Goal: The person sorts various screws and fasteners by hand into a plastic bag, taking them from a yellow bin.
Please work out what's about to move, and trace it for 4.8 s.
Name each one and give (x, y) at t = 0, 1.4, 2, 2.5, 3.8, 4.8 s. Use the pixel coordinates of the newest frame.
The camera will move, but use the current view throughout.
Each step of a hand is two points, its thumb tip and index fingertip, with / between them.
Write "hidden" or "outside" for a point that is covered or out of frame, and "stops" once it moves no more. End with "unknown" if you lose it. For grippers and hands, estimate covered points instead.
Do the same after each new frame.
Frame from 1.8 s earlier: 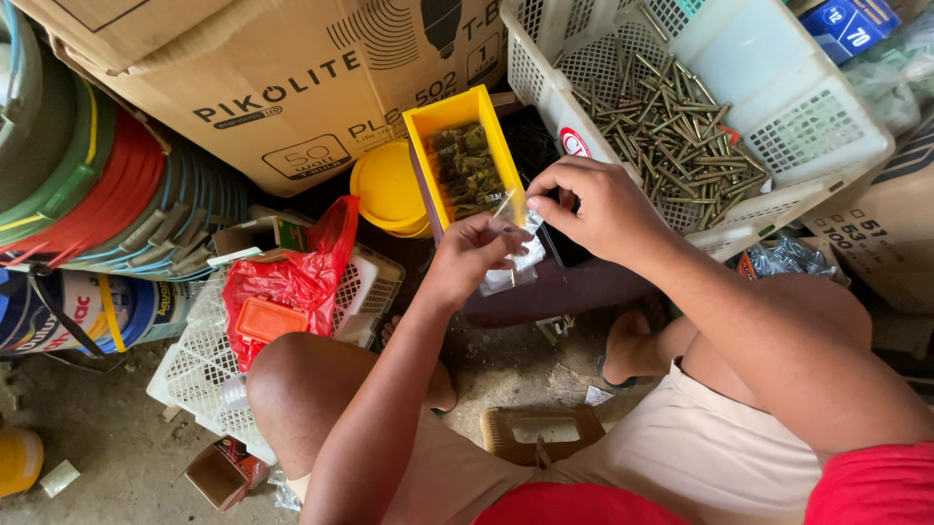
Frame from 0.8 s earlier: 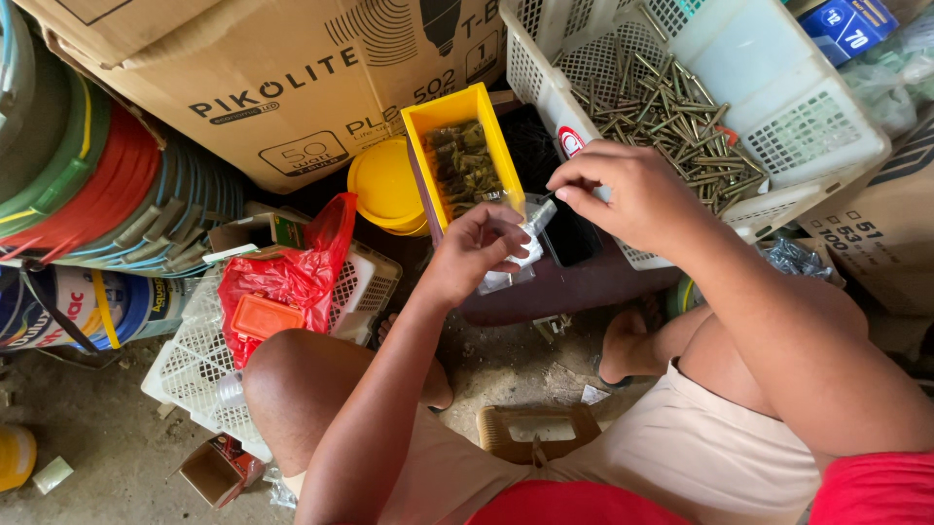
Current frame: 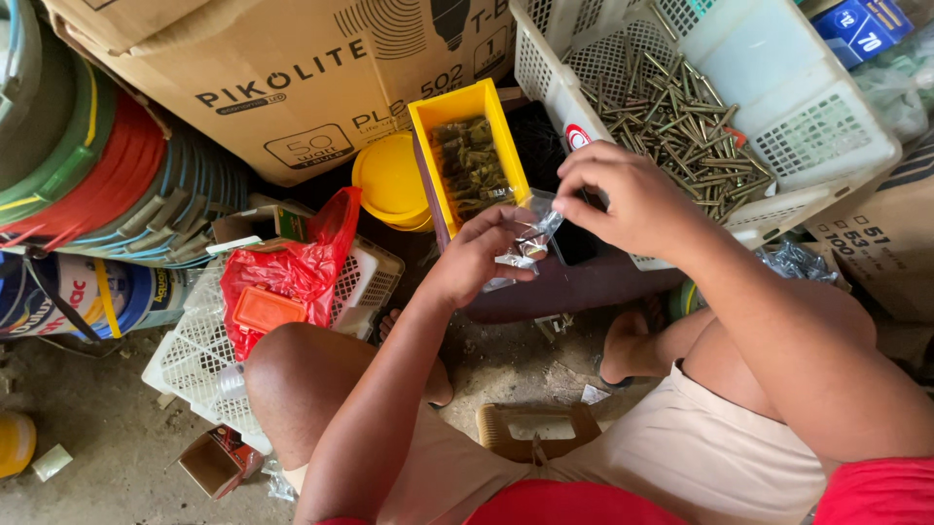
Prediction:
small clear plastic bag: (531, 227) (525, 216) (527, 218) (527, 213) (537, 193) (503, 183)
left hand: (513, 239)/(535, 216) (511, 238)/(513, 201) (514, 232)/(515, 208) (519, 230)/(518, 202) (506, 184)/(529, 188) (458, 170)/(473, 179)
right hand: (560, 199)/(562, 191) (553, 224)/(558, 221) (537, 231)/(540, 227) (535, 233)/(544, 223) (550, 219)/(531, 198) (559, 212)/(566, 216)

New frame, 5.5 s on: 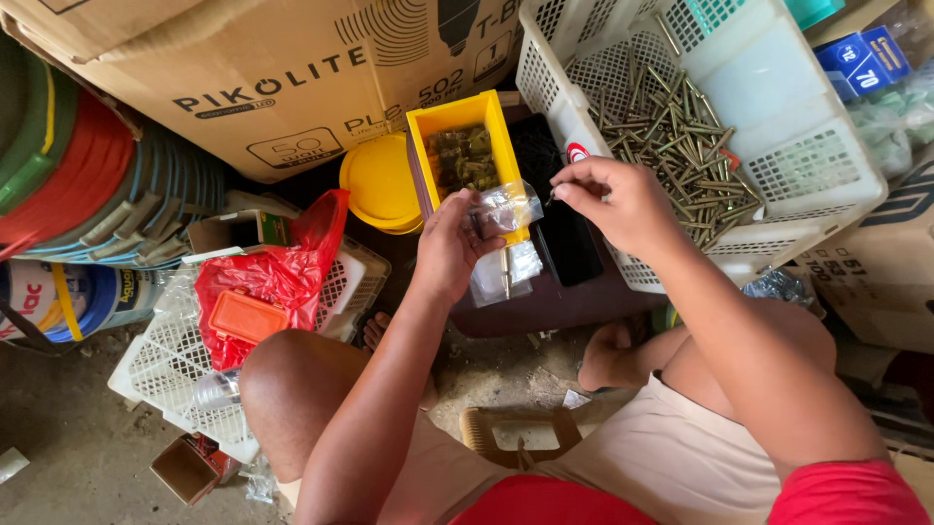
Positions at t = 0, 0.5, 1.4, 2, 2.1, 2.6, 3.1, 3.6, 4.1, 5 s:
small clear plastic bag: (506, 209) (518, 223) (498, 208) (501, 209) (501, 209) (500, 209) (524, 218) (518, 211) (522, 225) (518, 210)
left hand: (464, 195)/(479, 201) (491, 205)/(508, 209) (455, 192)/(474, 201) (455, 191)/(475, 202) (456, 191)/(475, 202) (456, 192)/(476, 202) (480, 199)/(499, 211) (479, 196)/(503, 207) (487, 203)/(515, 212) (457, 196)/(499, 202)
right hand: (560, 191)/(557, 180) (541, 211)/(541, 206) (563, 214)/(562, 214) (567, 252)/(571, 264) (566, 253)/(571, 267) (573, 250)/(581, 264) (553, 198)/(552, 190) (556, 199)/(558, 199) (530, 232)/(533, 229) (556, 190)/(549, 189)

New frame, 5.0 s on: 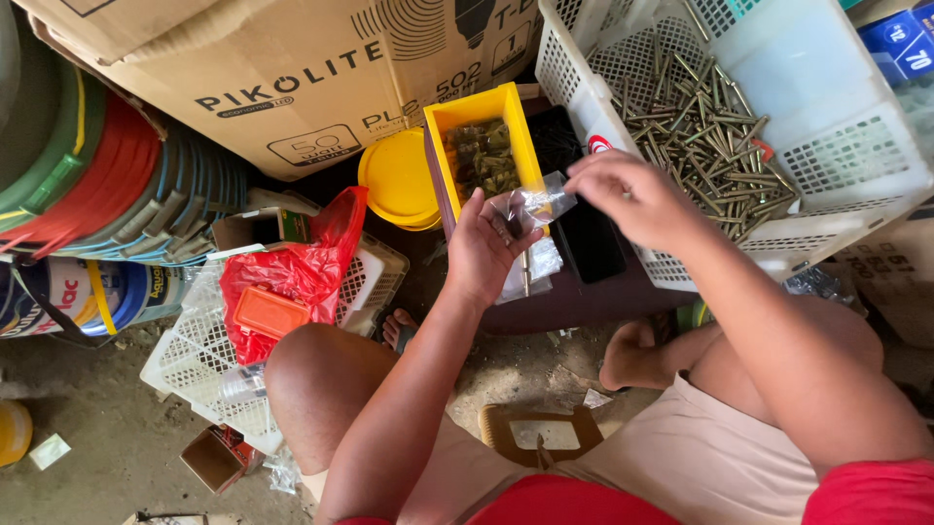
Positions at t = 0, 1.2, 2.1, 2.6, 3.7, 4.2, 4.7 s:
right hand: (577, 184)/(569, 183) (589, 242)/(601, 262) (589, 252)/(596, 272) (577, 208)/(574, 206) (564, 205)/(567, 202) (552, 240)/(553, 222) (554, 249)/(553, 217)

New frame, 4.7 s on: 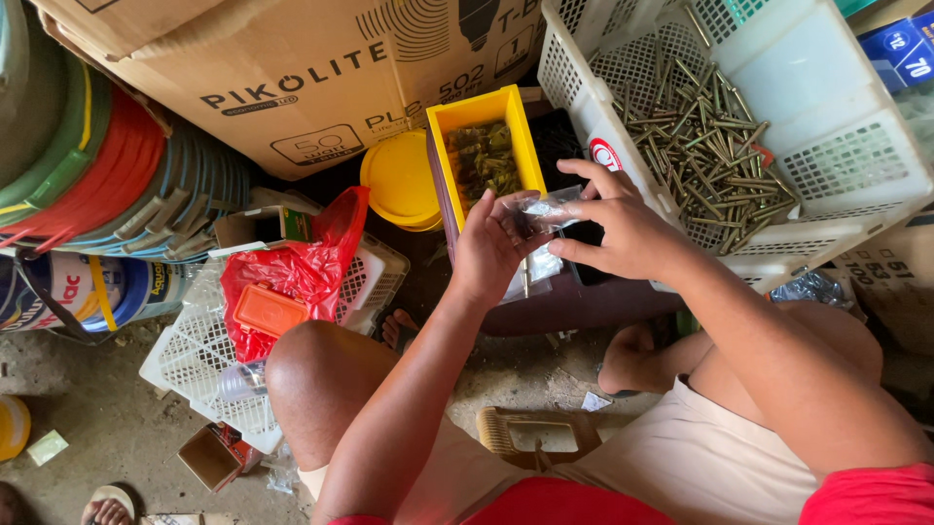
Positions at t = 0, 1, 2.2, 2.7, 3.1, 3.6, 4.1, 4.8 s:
small clear plastic bag: (540, 213) (558, 203) (551, 201) (551, 205) (556, 213) (565, 220) (557, 217) (569, 210)
left hand: (487, 191)/(535, 190) (536, 226)/(542, 184) (528, 221)/(536, 182) (529, 220)/(539, 185) (536, 227)/(545, 197) (543, 235)/(552, 193) (553, 232)/(548, 196) (556, 219)/(568, 202)
right hand: (554, 249)/(552, 218) (570, 225)/(585, 228) (581, 242)/(593, 239) (595, 206)/(595, 197) (590, 201)/(584, 206) (576, 245)/(577, 233) (569, 248)/(575, 229) (581, 229)/(569, 223)

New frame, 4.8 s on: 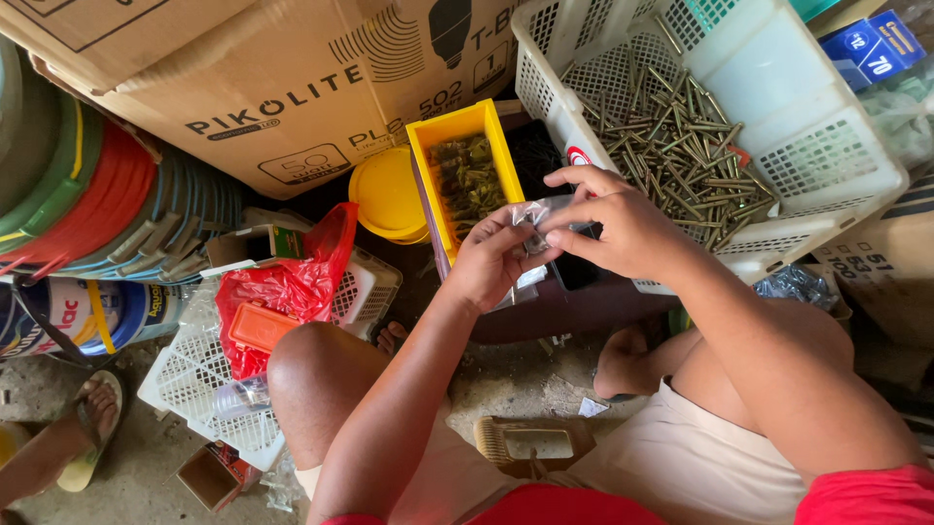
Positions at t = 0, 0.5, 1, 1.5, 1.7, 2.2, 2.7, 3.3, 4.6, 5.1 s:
small clear plastic bag: (541, 217) (548, 209) (547, 206) (546, 209) (546, 208) (551, 208) (509, 189) (511, 196) (514, 197) (527, 201)
left hand: (531, 226)/(541, 210) (533, 228)/(541, 191) (539, 226)/(541, 184) (538, 224)/(536, 183) (539, 224)/(539, 184) (524, 220)/(544, 190) (467, 201)/(495, 182) (467, 198)/(497, 184) (476, 197)/(497, 184) (488, 200)/(505, 193)
right hand: (553, 235)/(542, 230) (556, 233)/(554, 224) (561, 235)/(556, 217) (559, 242)/(559, 227) (560, 236)/(557, 225) (559, 239)/(558, 223) (587, 188)/(584, 181) (566, 266)/(577, 268) (559, 228)/(573, 237) (558, 199)/(560, 192)

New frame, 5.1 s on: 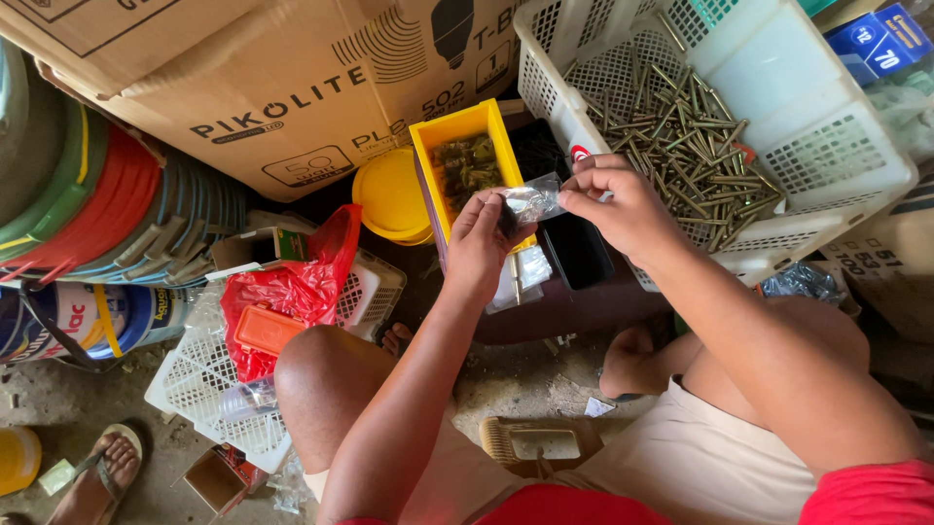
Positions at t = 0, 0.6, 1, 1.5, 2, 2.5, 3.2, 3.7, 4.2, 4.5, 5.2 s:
left hand: (492, 200)/(509, 193) (504, 204)/(523, 196) (502, 202)/(527, 191) (538, 221)/(537, 190) (537, 222)/(543, 196) (525, 214)/(531, 201) (512, 208)/(535, 187) (492, 203)/(512, 198) (471, 199)/(487, 198) (473, 201)/(487, 200) (495, 207)/(513, 203)
right hand: (563, 199)/(565, 191) (566, 194)/(564, 195) (551, 211)/(552, 194) (544, 219)/(539, 204) (549, 210)/(554, 199) (541, 216)/(538, 201) (543, 218)/(532, 202) (552, 202)/(550, 205) (569, 243)/(575, 248) (577, 251)/(561, 248) (569, 211)/(567, 201)

